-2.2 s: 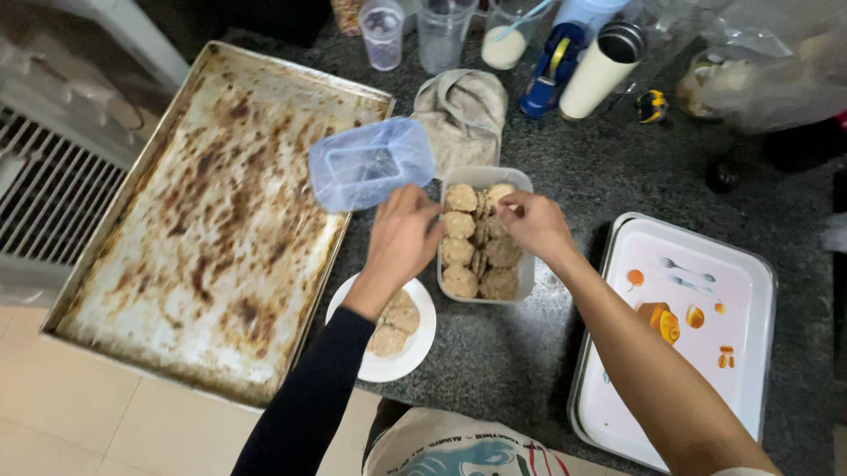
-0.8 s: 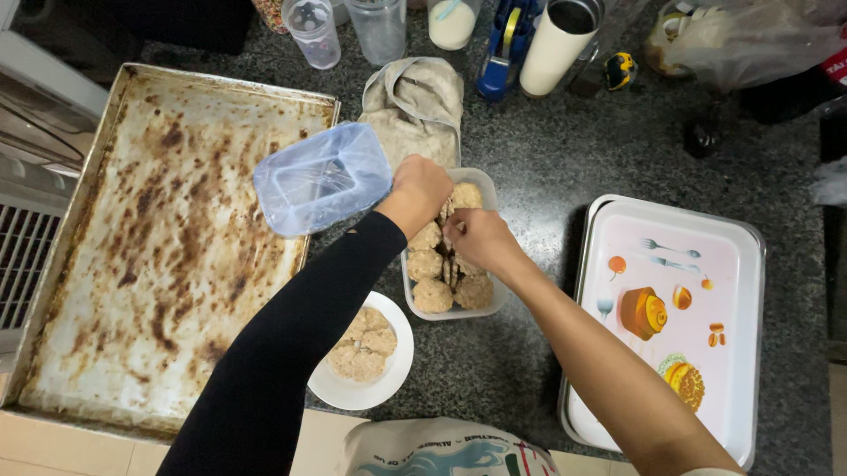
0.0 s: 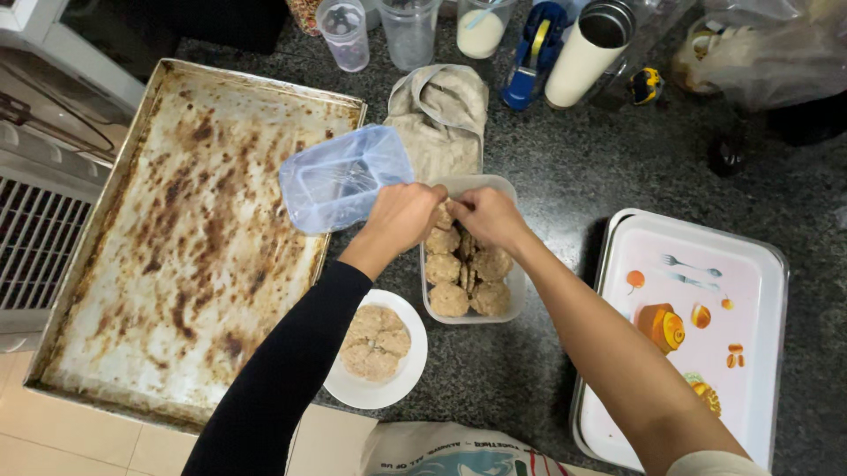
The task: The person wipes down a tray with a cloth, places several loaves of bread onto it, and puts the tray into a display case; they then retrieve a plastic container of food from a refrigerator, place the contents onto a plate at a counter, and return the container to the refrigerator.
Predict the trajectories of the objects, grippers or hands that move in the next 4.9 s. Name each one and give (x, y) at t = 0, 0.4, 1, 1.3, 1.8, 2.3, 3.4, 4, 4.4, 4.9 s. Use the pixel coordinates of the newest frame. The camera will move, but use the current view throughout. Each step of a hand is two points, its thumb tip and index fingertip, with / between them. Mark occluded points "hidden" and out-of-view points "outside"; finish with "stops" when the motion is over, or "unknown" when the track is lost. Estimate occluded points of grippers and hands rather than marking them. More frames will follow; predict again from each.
clear plastic food container: (471, 251) (471, 251) (471, 251) (471, 251) (471, 251) (471, 251) (471, 251) (462, 252) (462, 252) (453, 257)
blue plastic-wrapped container lid: (347, 178) (347, 178) (347, 178) (347, 178) (347, 178) (334, 166) (468, 247) (462, 247) (463, 245) (453, 251)
round meat patty: (446, 210) (451, 208) (407, 279) (381, 340) (373, 346) (373, 346) hidden hidden hidden hidden
left hand: (434, 208)/(436, 201) (432, 215)/(445, 211) (346, 344)/(333, 337) (316, 360)/(309, 348) (287, 235)/(269, 227) (277, 167)/(288, 173) (468, 343)/(487, 313) (416, 174)/(409, 189) (414, 166)/(408, 182) (410, 265)/(402, 268)
right hand: (450, 207)/(457, 210) (455, 207)/(461, 207) (412, 292)/(416, 287) (378, 349)/(377, 341) (402, 240)/(406, 214) (468, 137)/(484, 123) (510, 224)/(511, 210) (500, 177)/(493, 182) (494, 168)/(496, 180) (501, 245)/(478, 252)

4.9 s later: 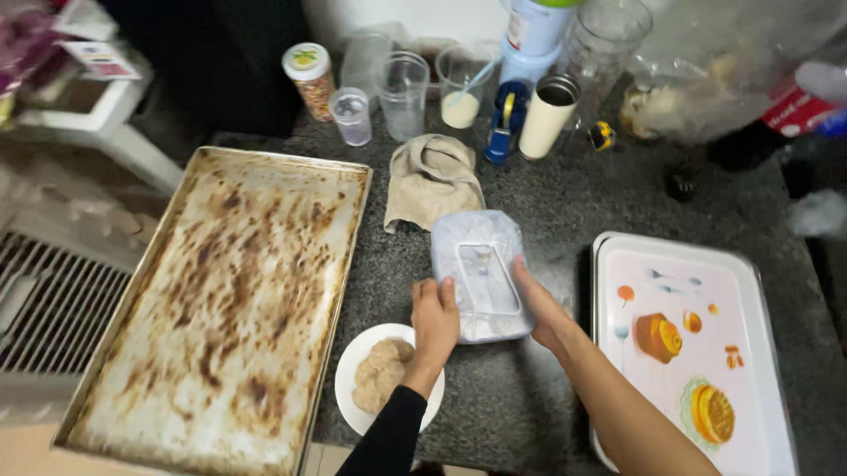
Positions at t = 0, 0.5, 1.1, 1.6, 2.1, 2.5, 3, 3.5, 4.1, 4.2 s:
clear plastic food container: (480, 282) (383, 305) outside outside outside outside outside outside outside outside
blue plastic-wrapped container lid: (480, 275) (376, 308) outside hidden hidden outside outside outside outside outside
left hand: (450, 281)/(441, 288) (330, 396)/(307, 379) outside unknown
right hand: (521, 261)/(501, 275) (425, 302)/(399, 294) outside outside unknown

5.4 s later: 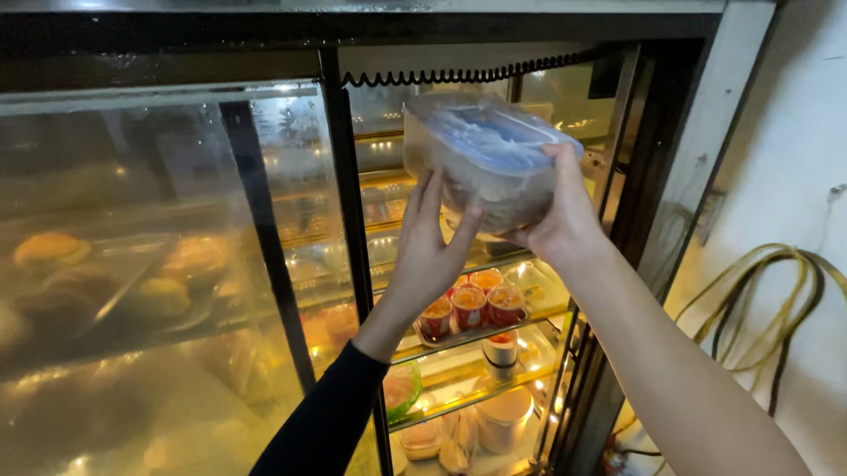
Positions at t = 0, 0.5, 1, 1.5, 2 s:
clear plastic food container: (487, 172) (446, 166) (418, 157) hidden hidden
blue plastic-wrapped container lid: (494, 131) (448, 131) (415, 127) hidden hidden
sliding glass refrigerator door: (179, 291) (179, 291) (244, 278) (524, 234) (650, 240)
left hand: (478, 213)/(437, 168) (391, 230)/(340, 198) (383, 252)/(352, 222) (590, 226)/(584, 185) (699, 198)/(718, 152)
right hand: (547, 143)/(522, 156) (478, 123)/(464, 155) (423, 164)/(474, 150) (627, 238)/(618, 238) (763, 305)/(746, 306)

